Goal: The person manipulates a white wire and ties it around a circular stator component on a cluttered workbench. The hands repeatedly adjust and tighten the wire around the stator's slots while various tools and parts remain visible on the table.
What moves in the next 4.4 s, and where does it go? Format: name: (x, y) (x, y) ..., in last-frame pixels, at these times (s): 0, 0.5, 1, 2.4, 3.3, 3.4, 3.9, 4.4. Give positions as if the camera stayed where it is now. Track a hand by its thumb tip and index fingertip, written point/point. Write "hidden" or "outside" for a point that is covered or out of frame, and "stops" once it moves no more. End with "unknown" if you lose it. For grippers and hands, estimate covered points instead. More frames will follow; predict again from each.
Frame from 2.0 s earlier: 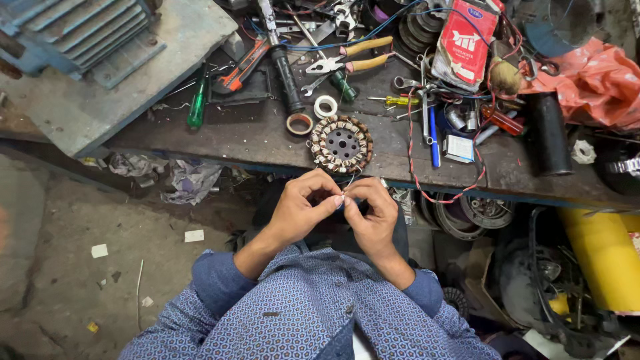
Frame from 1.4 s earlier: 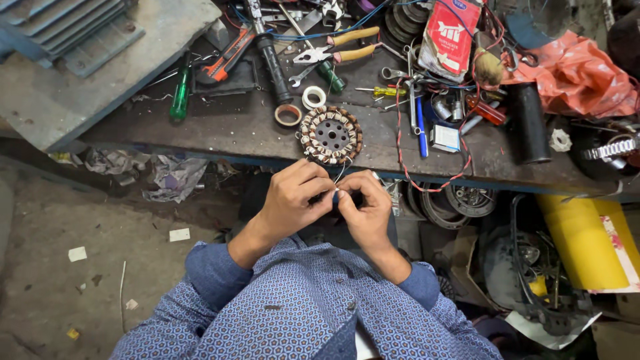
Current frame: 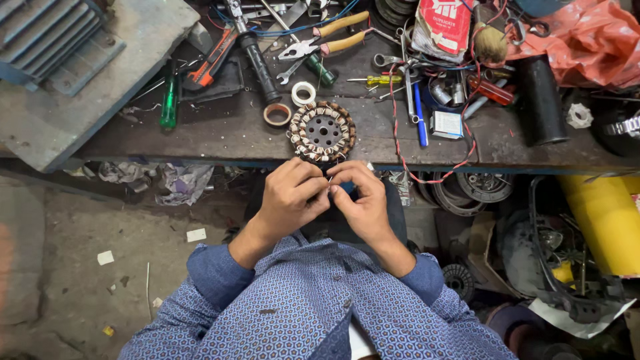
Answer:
white wire: (330, 180) (328, 181) (329, 191) (328, 198) stops

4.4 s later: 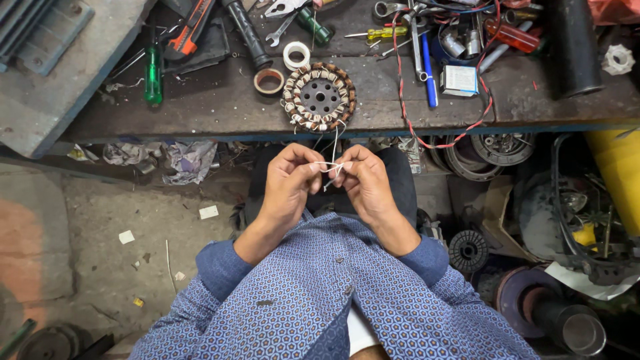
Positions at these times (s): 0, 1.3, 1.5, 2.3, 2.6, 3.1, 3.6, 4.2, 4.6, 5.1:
white wire: (333, 166) (330, 177) (332, 175) (333, 171) (332, 175) (331, 170) (334, 177) (330, 175) (328, 173) (324, 176)
left hand: (317, 164)/(314, 160) (311, 175)/(312, 163) (326, 182)/(327, 179) (330, 180)/(329, 171) (320, 175)/(318, 174) (288, 176)/(289, 179) (286, 179)/(280, 192) (329, 185)/(335, 185) (318, 181)/(326, 179) (313, 181)/(320, 180)
right hand: (346, 163)/(345, 163) (332, 180)/(335, 179) (336, 181)/(338, 181) (337, 176)/(338, 176) (340, 181)/(345, 181) (351, 169)/(355, 171) (359, 165)/(359, 166) (345, 167)/(344, 168) (340, 175)/(343, 161) (330, 184)/(335, 179)

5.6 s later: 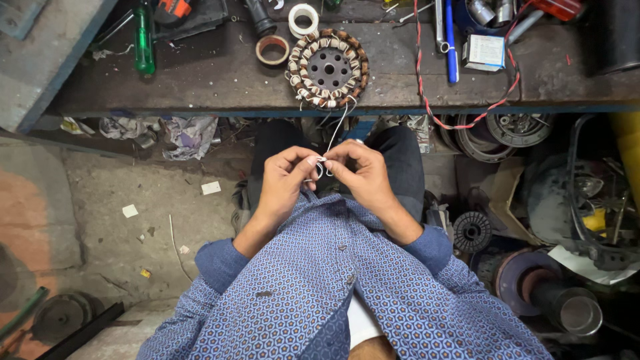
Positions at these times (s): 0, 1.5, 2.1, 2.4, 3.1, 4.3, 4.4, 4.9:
white wire: (323, 158) (329, 153) (331, 148) (328, 143) (331, 158) (338, 172) (338, 173) (349, 151)
left hand: (313, 157)/(320, 160) (324, 158)/(325, 149) (328, 156)/(327, 148) (328, 160)/(328, 151) (326, 157)/(327, 146) (281, 168)/(275, 153) (319, 183)/(312, 152) (329, 173)/(335, 167)
right hand: (328, 163)/(328, 159) (343, 159)/(339, 152) (337, 157)/(340, 147) (332, 160)/(331, 149) (335, 155)/(331, 150) (348, 165)/(351, 162) (345, 165)/(347, 160) (357, 151)/(360, 137)

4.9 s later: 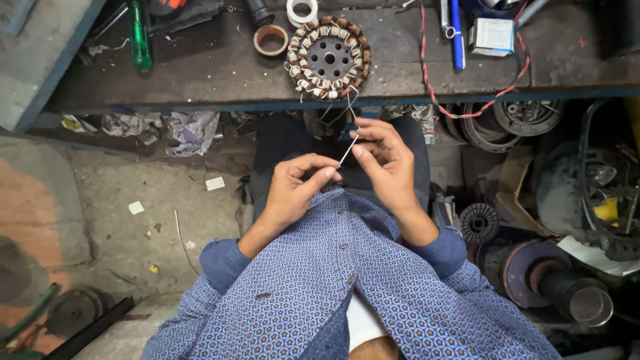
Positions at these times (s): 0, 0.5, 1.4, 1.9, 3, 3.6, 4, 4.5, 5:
white wire: (349, 149) (333, 164) (334, 149) (334, 148) (346, 158) (340, 140) (346, 140) (352, 142) (340, 104)
left hand: (329, 172)/(336, 165) (320, 160)/(327, 147) (327, 155)/(329, 145) (327, 157)/(328, 141) (333, 166)/(330, 161) (340, 160)/(343, 153) (345, 158)/(348, 151) (346, 151)/(346, 152) (335, 118)/(335, 118)
right hand: (357, 148)/(360, 135) (336, 170)/(336, 162) (341, 155)/(342, 149) (341, 156)/(342, 149) (347, 163)/(347, 157) (350, 166)/(354, 153) (353, 161)/(356, 154) (352, 153)/(353, 142) (340, 124)/(338, 112)

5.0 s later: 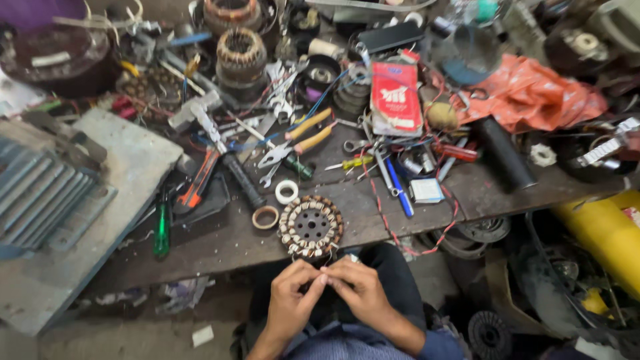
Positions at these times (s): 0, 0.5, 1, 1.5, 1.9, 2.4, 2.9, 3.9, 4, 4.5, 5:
white wire: (326, 264) (336, 269) (345, 274) (351, 281) (350, 283) (348, 292) (346, 297) (343, 296) (345, 295) (340, 291) (336, 289)
left hand: (323, 277)/(323, 276) (322, 281)/(320, 272) (353, 302)/(351, 293) (345, 311)/(341, 308) (342, 307)/(341, 306) (346, 298)/(342, 297) (348, 312)/(344, 309) (342, 308)/(340, 297) (341, 309)/(338, 298) (339, 307)/(336, 297) (338, 302)/(332, 294)
right hand: (328, 280)/(325, 270) (334, 283)/(328, 273) (355, 304)/(355, 294) (354, 312)/(354, 309) (350, 307)/(349, 302) (352, 299)/(356, 295) (351, 310)/(354, 307) (346, 307)/(351, 306) (346, 307)/(350, 305) (344, 305)/(348, 304) (340, 299)/(344, 298)

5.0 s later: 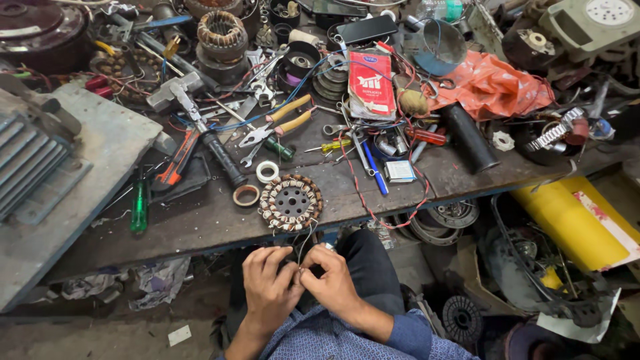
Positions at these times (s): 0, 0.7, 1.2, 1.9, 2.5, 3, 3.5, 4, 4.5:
white wire: (299, 260) (297, 263) (299, 260) (300, 263) (302, 256) (295, 268) (294, 275) (295, 270) (296, 267)
left hand: (301, 272)/(294, 264) (293, 280)/(289, 273) (298, 287)/(294, 278) (301, 279)/(298, 273) (298, 271)/(296, 268) (292, 286)/(290, 278) (289, 296)/(289, 293) (304, 287)/(301, 287) (293, 284)/(292, 281)
right hand: (303, 269)/(308, 268) (299, 282)/(301, 276) (304, 284)/(308, 281) (304, 278)/(307, 280) (304, 275)/(302, 261) (295, 287)/(292, 279) (301, 288)/(299, 276) (310, 286)/(310, 281) (579, 183)/outside

